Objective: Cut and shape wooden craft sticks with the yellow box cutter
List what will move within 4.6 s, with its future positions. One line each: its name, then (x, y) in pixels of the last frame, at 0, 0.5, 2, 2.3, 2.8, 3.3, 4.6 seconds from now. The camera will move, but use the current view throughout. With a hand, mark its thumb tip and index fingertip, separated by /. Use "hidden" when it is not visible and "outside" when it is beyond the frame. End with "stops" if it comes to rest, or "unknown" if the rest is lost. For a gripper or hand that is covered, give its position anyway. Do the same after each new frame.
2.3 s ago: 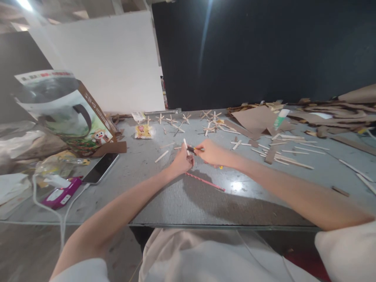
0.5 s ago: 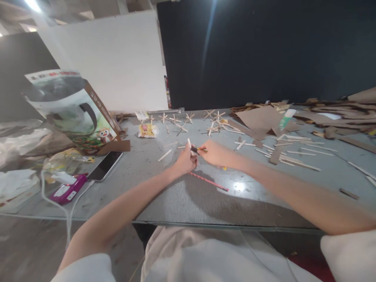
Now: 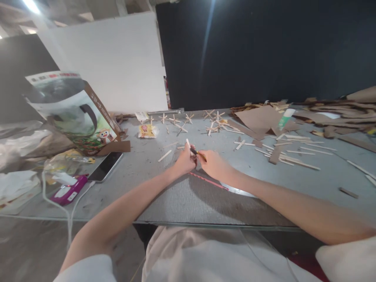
yellow and black box cutter: (200, 155) (202, 152) (216, 157) (217, 159) (213, 164) stops
wooden craft stick: (189, 146) (191, 147) (201, 142) (203, 141) (199, 145) (194, 143) (193, 141)
left hand: (198, 159)/(194, 151) (199, 159)/(195, 151) (205, 149)/(202, 140) (204, 148)/(204, 142) (197, 139)/(201, 144) (198, 139)/(196, 147) (197, 139)/(197, 146)
right hand: (200, 158)/(198, 164) (199, 154)/(200, 161) (209, 151)/(209, 158) (209, 150)/(209, 159) (205, 156)/(204, 165) stops

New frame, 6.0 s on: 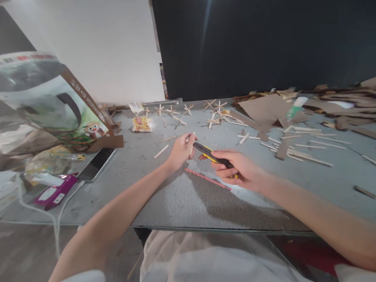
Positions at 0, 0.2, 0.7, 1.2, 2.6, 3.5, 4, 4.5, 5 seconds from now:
yellow and black box cutter: (214, 157) (212, 159) (216, 154) (224, 136) (213, 148) (211, 149) (213, 149) (213, 147) (217, 149)
wooden craft stick: (192, 138) (188, 139) (190, 139) (201, 153) (190, 138) (192, 139) (190, 143) (193, 151) (198, 154)
left hand: (195, 133)/(196, 142) (193, 132)/(194, 141) (194, 133)/(196, 141) (211, 140)/(213, 158) (200, 139)/(190, 136) (201, 143)/(193, 136) (195, 147)/(194, 134) (197, 154)/(197, 146) (207, 159)/(200, 156)
right hand: (209, 153)/(211, 159) (206, 154)/(210, 160) (213, 150)/(219, 155) (214, 144)/(216, 148) (211, 152)/(207, 149) (209, 154)/(204, 152) (210, 152)/(205, 150) (210, 151)/(208, 153) (215, 152)/(207, 145)

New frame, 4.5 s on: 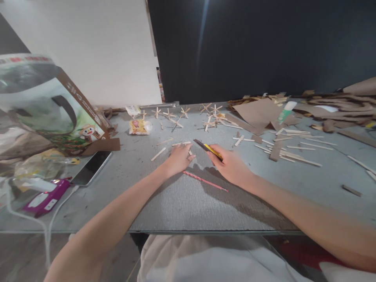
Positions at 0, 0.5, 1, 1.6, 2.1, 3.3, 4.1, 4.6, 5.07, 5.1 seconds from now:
yellow and black box cutter: (210, 150) (213, 151) (214, 156) (214, 157) (213, 157) (204, 153) (200, 150) (205, 153) (209, 147) (209, 147)
wooden craft stick: (190, 154) (195, 157) (197, 157) (197, 157) (197, 157) (197, 156) (195, 156) (195, 153) (194, 145) (193, 145)
left hand: (194, 157)/(194, 148) (204, 162)/(197, 159) (204, 162)/(197, 161) (203, 162)/(196, 162) (203, 162)/(196, 161) (204, 163)/(196, 146) (204, 163)/(196, 148) (186, 156)/(192, 147) (192, 152)/(196, 146) (193, 152)/(197, 145)
right hand: (207, 153)/(205, 156) (212, 154)/(204, 147) (211, 158)/(204, 162) (212, 159)/(204, 162) (213, 158)/(203, 161) (207, 155)/(209, 162) (204, 154)/(209, 158) (206, 154)/(207, 158) (208, 149)/(201, 145) (207, 149)/(200, 145)

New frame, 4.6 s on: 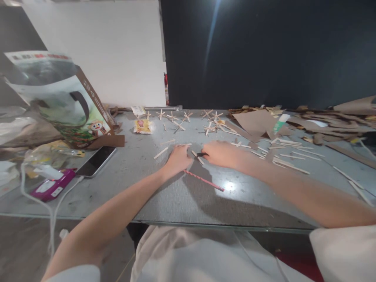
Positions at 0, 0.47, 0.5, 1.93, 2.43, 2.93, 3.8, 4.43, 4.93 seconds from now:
yellow and black box cutter: (204, 154) (209, 149) (209, 149) (203, 152) (200, 150) (199, 149) (197, 154) stops
wooden craft stick: (195, 154) (195, 147) (194, 147) hidden (190, 148) stops
left hand: (187, 156)/(192, 149) (193, 153)/(197, 147) (194, 153)/(198, 147) unknown
right hand: (206, 156)/(206, 159) (208, 150)/(201, 147) (207, 151)/(201, 146) (205, 155)/(198, 155) (202, 153)/(197, 154) (202, 152)/(195, 153) (203, 158)/(195, 154) stops

